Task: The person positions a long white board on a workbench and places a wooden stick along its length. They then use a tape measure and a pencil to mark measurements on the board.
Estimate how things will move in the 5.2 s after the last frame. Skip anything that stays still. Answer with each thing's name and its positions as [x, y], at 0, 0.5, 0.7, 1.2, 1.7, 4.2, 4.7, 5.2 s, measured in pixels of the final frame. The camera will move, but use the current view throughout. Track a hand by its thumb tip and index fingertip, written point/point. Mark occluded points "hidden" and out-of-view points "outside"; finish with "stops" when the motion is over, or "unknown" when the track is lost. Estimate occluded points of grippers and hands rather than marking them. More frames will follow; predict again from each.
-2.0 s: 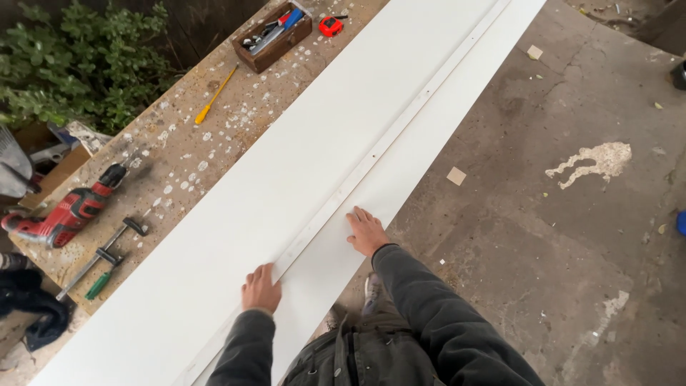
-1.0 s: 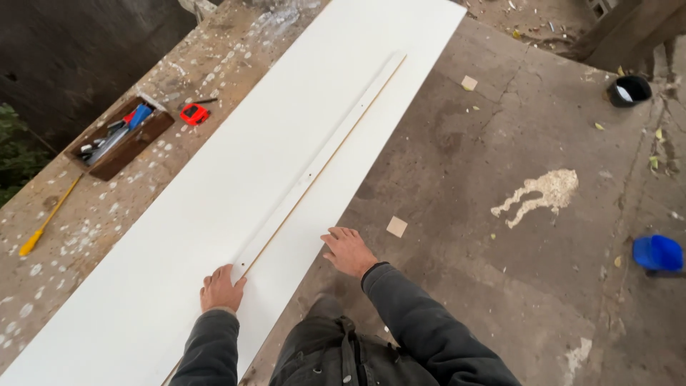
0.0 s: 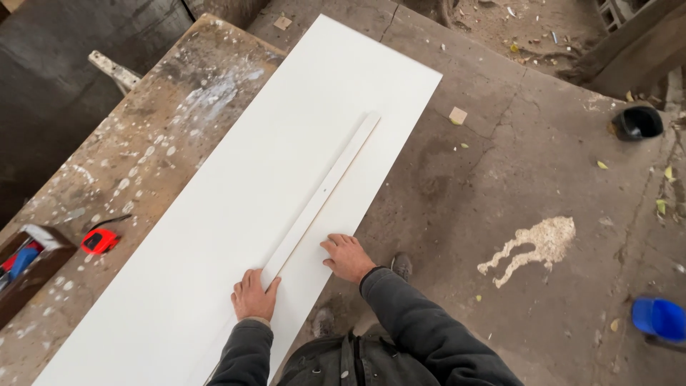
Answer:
long white wooden stick: [287, 247] [305, 240] [314, 235] [331, 236] [332, 241] [281, 298] [302, 289] [306, 280]
left hand: [279, 282]/[260, 272] [313, 250]/[293, 245] [328, 236]/[307, 231] [365, 202]/[345, 198] [381, 188]/[363, 183] [375, 173]/[364, 180] [369, 188]/[357, 189] [372, 194]/[355, 206]
right hand: [327, 263]/[323, 244] [384, 200]/[378, 182] [398, 177]/[392, 160] [412, 125]/[410, 109] [423, 98]/[419, 83] [430, 115]/[426, 103] [435, 119]/[438, 103] [438, 120]/[435, 105]

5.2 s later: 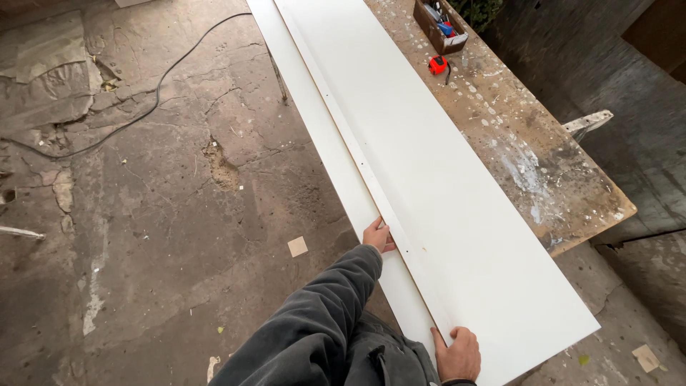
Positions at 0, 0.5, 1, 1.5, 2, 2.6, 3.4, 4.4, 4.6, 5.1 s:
long white wooden stick: [345, 134] [344, 133] [342, 132] [332, 141] [334, 142] [336, 143] [340, 142] [341, 141] [341, 144] [350, 161]
left hand: [386, 228]/[383, 213] [392, 230]/[383, 214] [391, 232]/[381, 216] [397, 226]/[394, 227] [396, 230]/[373, 219] [393, 243]/[367, 212] [399, 247]/[383, 212] [397, 271]/[404, 232] [394, 268]/[403, 237] [392, 262]/[405, 240]
right hand: [434, 331]/[453, 336] [435, 330]/[461, 321] [436, 332]/[459, 323] [444, 343]/[455, 339] [428, 336]/[450, 323] [429, 346]/[449, 336] [436, 344]/[454, 334] [439, 343]/[459, 335] [439, 338]/[458, 329] [442, 335]/[460, 327]

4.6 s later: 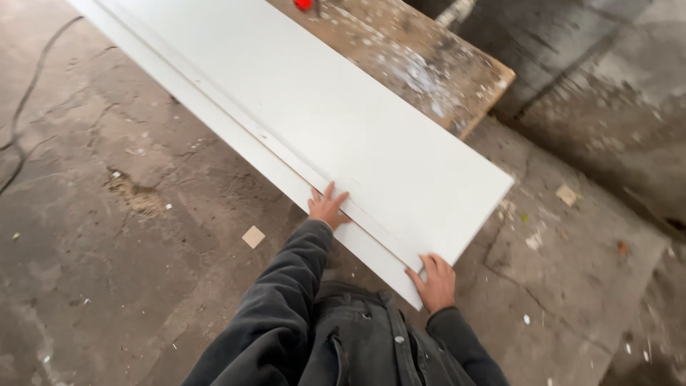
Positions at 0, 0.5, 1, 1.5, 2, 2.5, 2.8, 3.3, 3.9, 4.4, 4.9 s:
long white wooden stick: [249, 124] [265, 138] [288, 156] [291, 151] [221, 93] [228, 91] [228, 95] [232, 96] [286, 163] [286, 160] [300, 174]
left hand: [350, 225]/[348, 193] [346, 220]/[351, 194] [333, 216]/[341, 194] [320, 203]/[308, 170] [319, 207]/[309, 169] [313, 206]/[309, 169] [309, 209]/[312, 171] [310, 208]/[316, 171] [298, 212]/[299, 174] stops
right hand: [408, 269]/[422, 255] [411, 266]/[424, 252] [431, 269]/[442, 257] [449, 273]/[464, 273] [441, 286]/[457, 286] [451, 294]/[463, 297] [454, 290]/[468, 293] [459, 295]/[476, 300] [442, 276]/[449, 283] stops

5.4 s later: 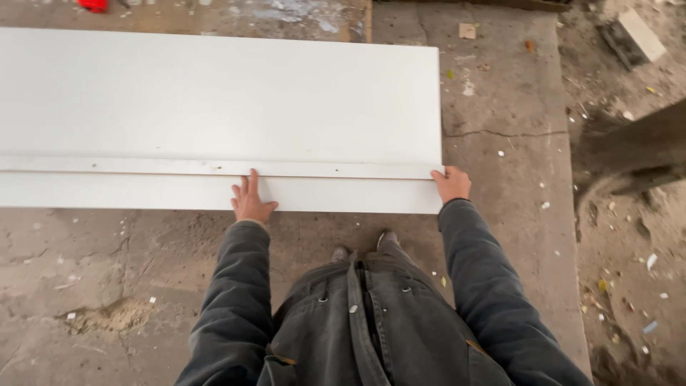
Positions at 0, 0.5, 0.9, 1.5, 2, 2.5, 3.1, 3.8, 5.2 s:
long white wooden stick: [219, 167] [89, 151] [111, 155] [110, 155] [114, 154] [103, 160] [195, 169] [251, 178] [29, 174]
left hand: [277, 202]/[251, 167] [275, 203]/[251, 165] [276, 192]/[263, 166] [273, 187]/[264, 168] [276, 185]/[269, 165] [276, 190]/[257, 168] [275, 193]/[253, 172] [276, 191]/[265, 168] [263, 216]/[236, 202]
right hand: [433, 171]/[442, 169] [433, 185]/[445, 189] [442, 190]/[449, 192] [446, 188]/[453, 190] [446, 189]/[454, 191] [442, 183]/[454, 179] [435, 173]/[445, 170] [439, 171]/[443, 168] [376, 167]/[384, 152]

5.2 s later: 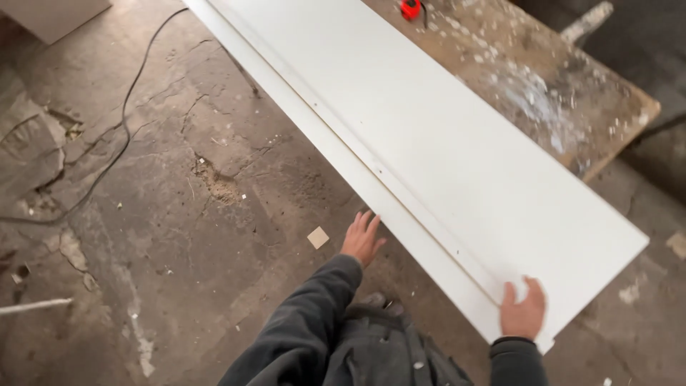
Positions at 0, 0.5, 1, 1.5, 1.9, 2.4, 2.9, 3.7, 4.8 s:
red tape measure: [411, 9] [411, 9] [411, 9] [411, 9] [399, 34] [399, 35] [287, 42] [275, 20] [275, 20]
left hand: [383, 240]/[376, 215] [310, 259]/[305, 251] [265, 159]/[265, 155] [284, 107]/[286, 91] [283, 104]/[287, 101] [278, 101]/[277, 103] [280, 99]/[284, 100] [249, 63]/[249, 57] [233, 18]/[245, 0]
right hand: [508, 284]/[526, 278] [406, 214]/[414, 199] [339, 144]/[348, 130] [348, 80]/[357, 69] [381, 43]/[393, 28] [386, 43]/[398, 21] [284, 55]/[284, 32] [263, 47]/[270, 40] [255, 33]/[272, 13]

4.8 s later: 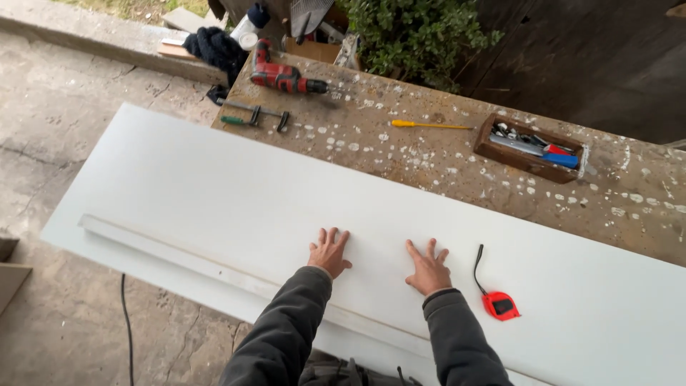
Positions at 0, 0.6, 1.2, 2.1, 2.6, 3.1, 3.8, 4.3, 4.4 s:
green pencil: hidden hidden hidden hidden hidden hidden [417, 256] [402, 244] [402, 244]
left hand: [349, 267]/[347, 232] [344, 264]/[348, 222] [349, 248]/[361, 231] [370, 252]/[379, 231] [370, 256]/[381, 234] [370, 257]/[381, 237] [357, 266]/[365, 254] [348, 275]/[352, 265] [348, 276]/[353, 267]
right hand: [408, 282]/[408, 241] [418, 376]/[419, 382] outside outside unknown

